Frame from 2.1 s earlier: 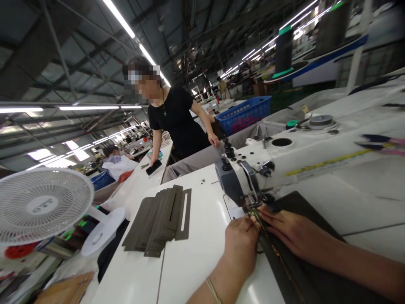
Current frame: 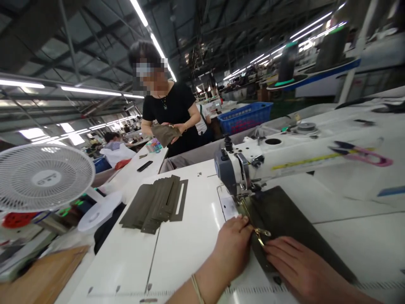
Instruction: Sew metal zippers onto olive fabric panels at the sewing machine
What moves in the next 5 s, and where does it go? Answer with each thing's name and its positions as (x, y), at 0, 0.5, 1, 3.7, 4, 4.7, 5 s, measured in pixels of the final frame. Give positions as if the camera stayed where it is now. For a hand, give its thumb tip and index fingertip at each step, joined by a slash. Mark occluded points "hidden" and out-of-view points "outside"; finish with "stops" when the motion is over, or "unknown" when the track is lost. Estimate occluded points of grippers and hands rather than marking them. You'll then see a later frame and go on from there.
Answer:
olive fabric panel with zipper and sewn-on frame: (291, 232) (289, 234) (284, 227) (268, 207) (275, 213) (273, 205) (273, 204)
left hand: (249, 239)/(256, 228) (255, 237)/(255, 230) (250, 229)/(252, 222) (249, 224)/(249, 224) (250, 226)/(249, 223) (242, 217)/(247, 214) (239, 215)/(245, 212)
right hand: (279, 266)/(262, 263) (286, 269)/(263, 260) (279, 259)/(260, 252) unknown

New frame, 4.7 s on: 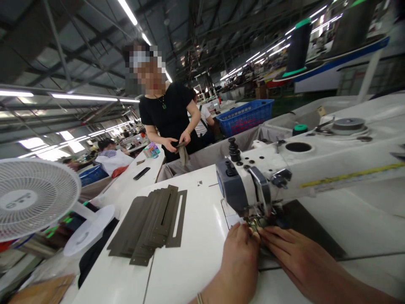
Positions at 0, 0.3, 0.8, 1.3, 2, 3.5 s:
olive fabric panel with zipper and sewn-on frame: (297, 230) (297, 227) (290, 223) (273, 222) (278, 222) (288, 221)
left hand: (255, 242)/(261, 238) (251, 239)/(258, 235) (258, 251)/(262, 245) (260, 241)/(249, 229) (250, 232)/(249, 237) (251, 233)/(254, 236)
right hand: (283, 248)/(256, 242) (275, 240)/(254, 234) (273, 247)/(260, 232) (264, 224)/(266, 231) unknown

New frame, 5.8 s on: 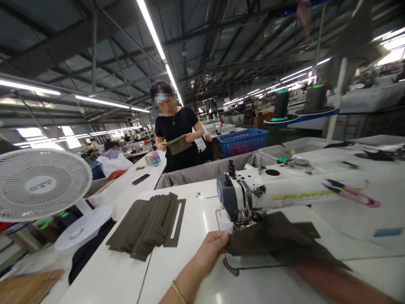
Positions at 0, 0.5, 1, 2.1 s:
olive fabric panel with zipper and sewn-on frame: (278, 239) (284, 257) (287, 272) (285, 270)
left hand: (232, 234)/(240, 253) (300, 301)/(302, 283) (239, 247)/(243, 241) (242, 238)/(244, 240)

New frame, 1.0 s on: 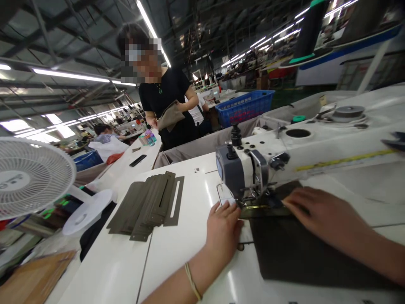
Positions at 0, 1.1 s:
left hand: (241, 221)/(246, 215) (245, 212)/(246, 212)
right hand: (280, 201)/(278, 203) (261, 208)/(249, 209)

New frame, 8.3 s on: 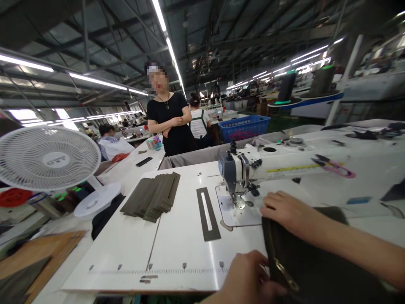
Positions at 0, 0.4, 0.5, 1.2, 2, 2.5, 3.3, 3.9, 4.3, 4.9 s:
olive fabric panel with metal zipper: (313, 258) (294, 250) (298, 251) (294, 246) (284, 236) (284, 239) (282, 245) (279, 239) (280, 231) (275, 228)
olive slotted zipper frame strip: (208, 213) (208, 213) (208, 213) (208, 213) (208, 213) (231, 269) (256, 251) (254, 243) (248, 233) (240, 230)
left hand: (289, 293)/(273, 268) (275, 280)/(257, 226) (276, 279)/(261, 225) (271, 264)/(256, 211) (268, 263)/(246, 208) outside/(235, 269) (246, 240)/(249, 233) (241, 229)/(245, 219) (240, 228)/(244, 218) (226, 225)/(236, 215)
right hand: (272, 210)/(268, 219) (273, 210)/(270, 205) (289, 212)/(299, 218) (281, 198)/(282, 192) (265, 234)/(253, 213) (260, 229)/(249, 214) (260, 237)/(245, 218) (260, 235)/(244, 215) (250, 227)/(239, 210) (253, 222)/(241, 208)

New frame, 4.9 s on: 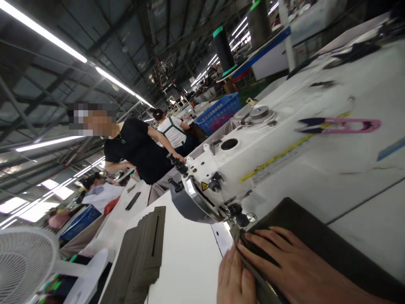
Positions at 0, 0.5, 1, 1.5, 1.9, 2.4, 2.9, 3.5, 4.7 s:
olive fabric panel with metal zipper: (304, 258) (306, 256) (304, 260) (306, 263) (307, 267) (312, 277) (289, 247) (284, 238) (298, 246)
olive slotted zipper frame strip: (258, 272) (259, 272) (258, 275) (259, 277) (260, 281) (270, 288) (260, 270) (256, 255) (257, 263)
left hand: (237, 271)/(243, 248) (236, 271)/(246, 250) (233, 269)/(239, 248) (235, 268)/(245, 248) (237, 271)/(245, 250) (247, 272)/(252, 257) (239, 249)/(245, 239) (241, 246)/(245, 234) (235, 252)/(243, 234)
right hand: (266, 267)/(239, 249) (255, 272)/(241, 249) (251, 276)/(241, 247) (257, 278)/(239, 247) (257, 275)/(238, 246) (275, 273)/(242, 249) (263, 250)/(235, 236) (270, 253)/(240, 236) (249, 254)/(236, 229)

